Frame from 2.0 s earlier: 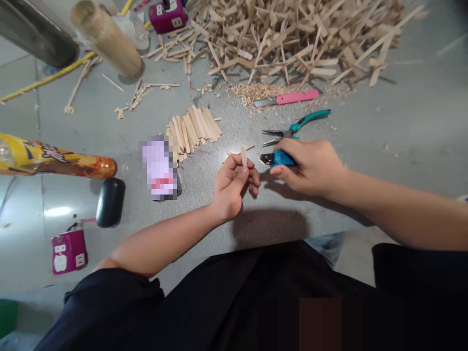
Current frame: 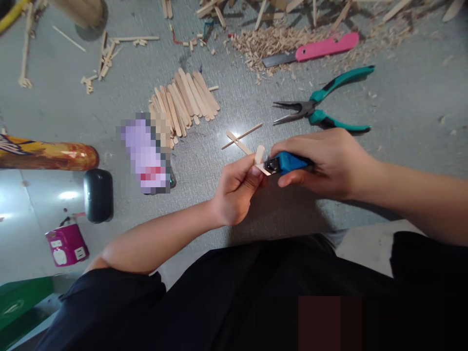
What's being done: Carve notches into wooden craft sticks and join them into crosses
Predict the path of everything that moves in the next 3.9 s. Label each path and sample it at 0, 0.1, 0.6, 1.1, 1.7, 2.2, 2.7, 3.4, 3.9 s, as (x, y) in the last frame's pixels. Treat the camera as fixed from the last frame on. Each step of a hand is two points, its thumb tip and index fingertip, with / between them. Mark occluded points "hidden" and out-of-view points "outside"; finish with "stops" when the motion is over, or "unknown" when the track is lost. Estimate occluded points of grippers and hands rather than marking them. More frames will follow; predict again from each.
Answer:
blue-handled cutting pliers: (290, 163) (290, 161) (292, 152) (292, 153) (291, 153) (292, 156) (294, 161) (293, 152) (290, 152)
wooden craft stick: (257, 168) (257, 166) (250, 160) (251, 160) (252, 159) (257, 161) (260, 167) (250, 154) (253, 156)
left hand: (270, 169)/(260, 188) (270, 166)/(261, 186) (259, 156)/(254, 181) (259, 156)/(253, 182) (255, 161)/(254, 183) (263, 165)/(260, 186) (272, 174)/(267, 187) (255, 141)/(247, 160) (261, 147)/(249, 165)
right hand: (277, 186)/(268, 163) (277, 184)/(270, 162) (277, 173)/(283, 158) (275, 174)/(278, 158) (277, 178)/(279, 157) (277, 181)/(276, 158) (282, 189)/(272, 164) (279, 175)/(285, 156) (277, 177)/(281, 154)

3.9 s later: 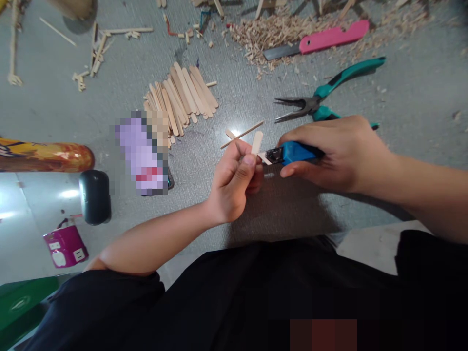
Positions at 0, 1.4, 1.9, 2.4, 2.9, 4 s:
wooden craft stick: (253, 157) (257, 158) (258, 157) (261, 165) (259, 167) (257, 159)
left hand: (261, 148)/(249, 167) (263, 149)/(257, 161) (262, 149)/(257, 160) (276, 171)/(252, 170) (272, 174)/(252, 174) (274, 153)/(251, 163)
right hand: (279, 179)/(282, 153) (278, 178)/(280, 143) (282, 177)/(280, 142) unknown

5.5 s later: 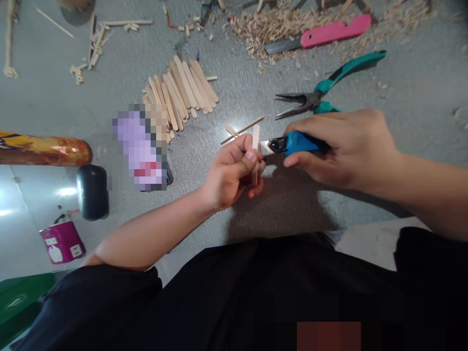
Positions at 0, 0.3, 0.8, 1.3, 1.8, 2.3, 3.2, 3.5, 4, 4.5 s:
blue-handled cutting pliers: (295, 143) (294, 144) (298, 156) (294, 157) (299, 150) (296, 146) stops
wooden craft stick: (255, 153) (255, 153) (260, 162) (266, 158) (259, 154) stops
left hand: (275, 146)/(249, 161) (274, 145)/(248, 162) (282, 166)/(254, 170) (285, 164)/(255, 170) (281, 153)/(251, 163) (281, 153)/(251, 160) (280, 141)/(258, 161) (282, 145)/(255, 162) (278, 145)/(251, 162) (277, 146)/(251, 163)
right hand: (283, 166)/(283, 138) (284, 164)/(280, 144) (288, 174)/(303, 165) (300, 153)/(319, 180) (288, 166)/(315, 158) (284, 164)/(310, 152) (288, 164)/(311, 153) (288, 165)/(311, 151) (289, 165)/(302, 156) (290, 165)/(309, 155)

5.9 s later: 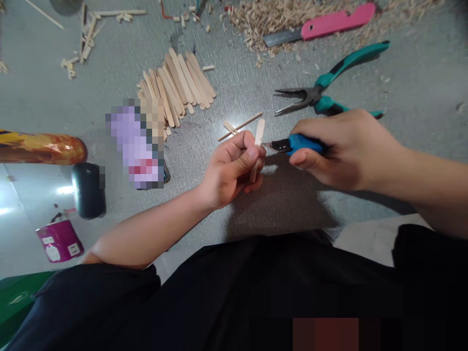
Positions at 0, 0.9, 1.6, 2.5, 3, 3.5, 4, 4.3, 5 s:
blue-handled cutting pliers: (298, 144) (300, 148) (297, 150) (295, 158) (296, 163) (296, 152) (296, 140) (297, 138) (297, 146)
wooden craft stick: (257, 148) (257, 154) (256, 154) (259, 162) (264, 169) (261, 160) (255, 149) stops
left hand: (276, 145)/(249, 157) (275, 154)/(246, 163) (267, 150)/(248, 165) (280, 173)/(247, 172) (289, 187)/(250, 177) (277, 171)/(250, 168) (275, 145)/(251, 158) (275, 144)/(251, 158) (273, 146)/(249, 154)
right hand: (286, 162)/(313, 153) (283, 168)/(306, 151) (281, 168)/(306, 155) (279, 181)/(302, 166) (283, 190)/(296, 174) (280, 177)/(290, 157) (274, 153)/(288, 130) (282, 155)/(295, 141) (280, 164)/(298, 153)

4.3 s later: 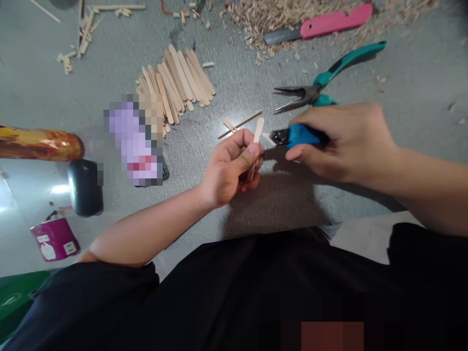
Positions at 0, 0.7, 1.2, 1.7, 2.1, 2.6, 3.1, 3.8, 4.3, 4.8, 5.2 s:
blue-handled cutting pliers: (297, 136) (296, 143) (298, 141) (299, 139) (298, 143) (297, 159) (295, 158) (298, 149) stops
wooden craft stick: (256, 145) (258, 145) (258, 145) (259, 143) (259, 148) (264, 165) (262, 162) (263, 154) (258, 150) (259, 151) (262, 154)
left hand: (275, 140)/(251, 155) (274, 142)/(249, 151) (271, 137)/(253, 149) (271, 134)/(251, 152) (275, 144)/(266, 173) (283, 177)/(261, 196) (284, 175)/(264, 191) (278, 151)/(263, 178) (271, 146)/(260, 176) (276, 148)/(260, 179) (283, 159)/(265, 182)
right hand: (282, 151)/(294, 138) (280, 161)/(297, 151) (282, 156)/(308, 150) (288, 159)/(308, 150) (287, 163)/(304, 151) (288, 179)/(308, 163) (285, 177)/(307, 167) (287, 165)/(317, 164) (283, 161)/(316, 159) (282, 161)/(314, 155) (286, 169)/(306, 156)

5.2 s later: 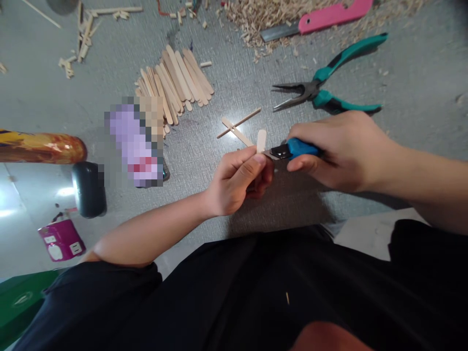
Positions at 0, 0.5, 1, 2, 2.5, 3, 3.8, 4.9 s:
blue-handled cutting pliers: (296, 148) (291, 138) (295, 140) (296, 148) (290, 142) (301, 136) (293, 156) (295, 148)
wooden craft stick: (260, 153) (253, 143) (252, 146) (258, 151) (254, 148) (251, 146) (260, 155) (255, 146)
left hand: (280, 158)/(264, 180) (270, 136)/(258, 168) (267, 136)/(255, 170) (263, 147)/(253, 182) (262, 139)/(254, 176) (258, 140)/(250, 178) (269, 156)/(249, 187) (271, 144)/(245, 178)
right hand: (285, 168)/(306, 154) (276, 160)/(286, 130) (284, 158)/(299, 145) (283, 171)/(303, 153) (269, 162)/(280, 139) (280, 154)/(292, 135) (281, 179)/(309, 168) (288, 160)/(329, 163)

